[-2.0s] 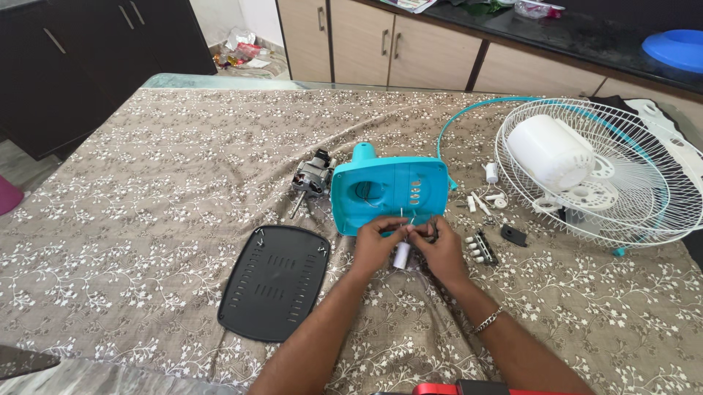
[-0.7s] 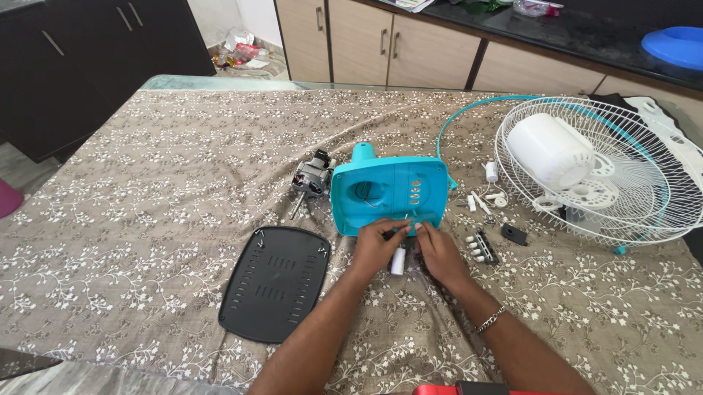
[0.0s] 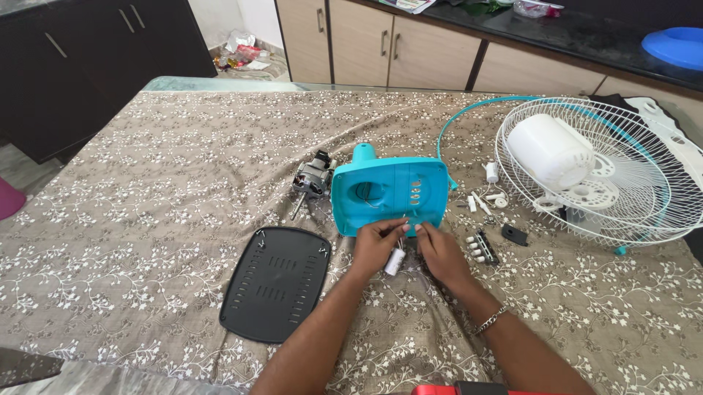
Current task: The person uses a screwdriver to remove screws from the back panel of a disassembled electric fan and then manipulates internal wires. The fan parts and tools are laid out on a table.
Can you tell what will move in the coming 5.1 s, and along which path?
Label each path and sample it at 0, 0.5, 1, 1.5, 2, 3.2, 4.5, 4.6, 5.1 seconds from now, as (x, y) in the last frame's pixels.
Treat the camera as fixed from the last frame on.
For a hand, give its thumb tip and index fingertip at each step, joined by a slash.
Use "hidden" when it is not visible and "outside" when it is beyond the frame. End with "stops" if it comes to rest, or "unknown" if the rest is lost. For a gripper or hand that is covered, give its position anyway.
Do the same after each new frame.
white cylindrical capacitor with wires: (394, 260) (394, 262) (394, 264) (399, 258) (390, 265) (403, 254) (406, 232) (415, 232) (416, 238)
left hand: (406, 229)/(407, 220) (408, 230)/(408, 221) (408, 232)/(410, 223) (403, 226)/(400, 213) (409, 232)/(409, 224) (393, 220)/(392, 216) (403, 230)/(406, 223) (400, 229)/(403, 222) (405, 238)/(407, 244)
right hand: (419, 228)/(419, 240) (419, 228)/(419, 239) (419, 230)/(420, 241) (427, 222)/(424, 238) (418, 228)/(415, 238) (443, 229)/(452, 224) (410, 234)/(408, 225) (415, 235)/(412, 225) (419, 242)/(407, 221)

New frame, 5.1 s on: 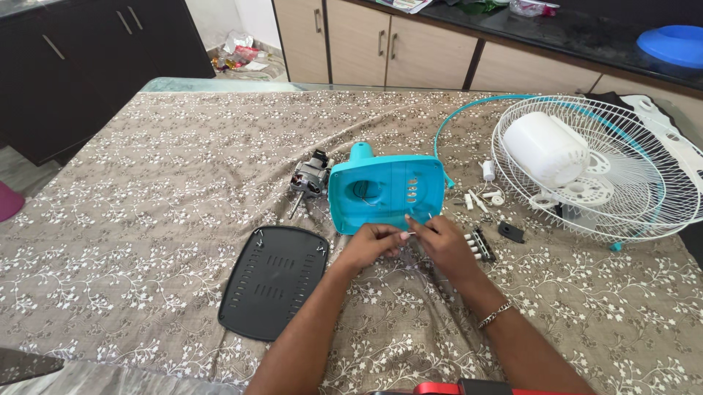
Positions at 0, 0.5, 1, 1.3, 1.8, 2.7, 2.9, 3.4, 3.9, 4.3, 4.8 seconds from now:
white cylindrical capacitor with wires: (413, 235) (411, 234) (430, 267) hidden hidden (434, 266) (422, 230) (420, 227) (418, 224) (424, 239) (431, 259)
left hand: (402, 235)/(404, 241) (400, 234)/(403, 234) (393, 230)/(394, 223) (385, 217)/(396, 231) (396, 233)/(397, 238) (394, 232)/(396, 228) (386, 219)/(390, 222) (395, 226)/(394, 234) (386, 220)/(387, 223) (393, 224)/(396, 236) (389, 227)/(388, 223)
right hand: (416, 239)/(404, 218) (409, 242)/(403, 220) (408, 231)/(401, 233) (413, 238)/(411, 230) (409, 242)/(407, 231) (406, 230)/(402, 235) (408, 234)/(406, 229) (407, 236)/(402, 227) (406, 226)/(403, 224) (404, 235)/(403, 228) (401, 228)/(398, 229)

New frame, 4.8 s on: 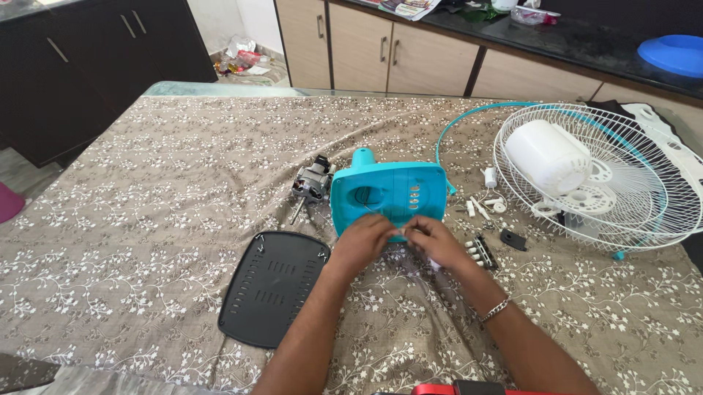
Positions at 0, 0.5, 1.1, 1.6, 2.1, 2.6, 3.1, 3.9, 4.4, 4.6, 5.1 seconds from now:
white cylindrical capacitor with wires: (434, 264) (428, 248) (421, 228) (421, 228) (421, 228) (417, 234) (415, 237) (420, 232) (418, 234) (432, 263) (435, 263)
left hand: (392, 232)/(391, 228) (391, 227)/(389, 236) (380, 216)/(386, 226) (394, 231)/(394, 237) (386, 224)/(386, 230) (395, 240)/(395, 238) (383, 220)/(394, 245) (384, 221)/(393, 235) (397, 233)/(395, 238) (395, 235)/(391, 233) (398, 232)/(400, 241)

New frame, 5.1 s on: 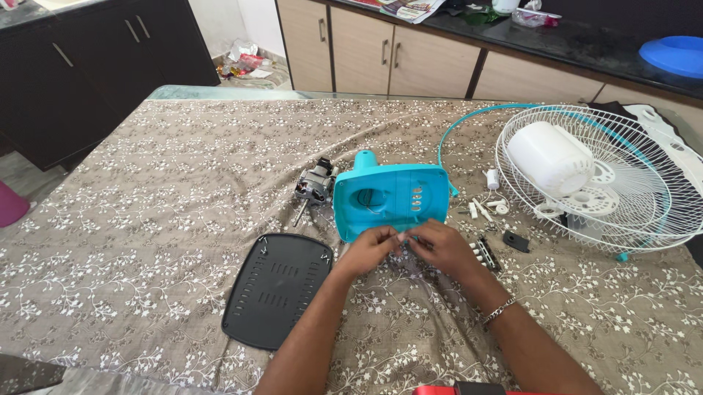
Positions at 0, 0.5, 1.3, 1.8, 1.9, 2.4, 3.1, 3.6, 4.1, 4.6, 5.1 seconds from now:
white cylindrical capacitor with wires: (436, 265) (438, 266) (437, 267) (419, 237) (419, 239) (421, 234) (441, 267) (421, 239) stops

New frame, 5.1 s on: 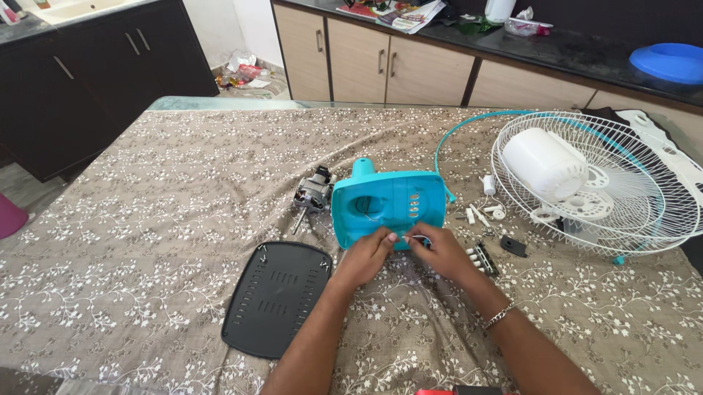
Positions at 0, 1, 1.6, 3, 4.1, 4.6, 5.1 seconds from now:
white cylindrical capacitor with wires: (421, 239) hidden (403, 250) (417, 223) (413, 226) (429, 269) (420, 241)
left hand: (392, 236)/(391, 244) (381, 220)/(392, 222) (400, 237)/(389, 220) (399, 238)/(398, 242) (396, 237)/(398, 243) (389, 240)/(392, 236) (393, 233)/(403, 244)
right hand: (411, 243)/(409, 239) (407, 244)/(407, 235) (408, 236)/(424, 222) (410, 243)/(410, 237) (408, 246)/(406, 237) (407, 243)/(405, 243) (409, 249)/(411, 241)

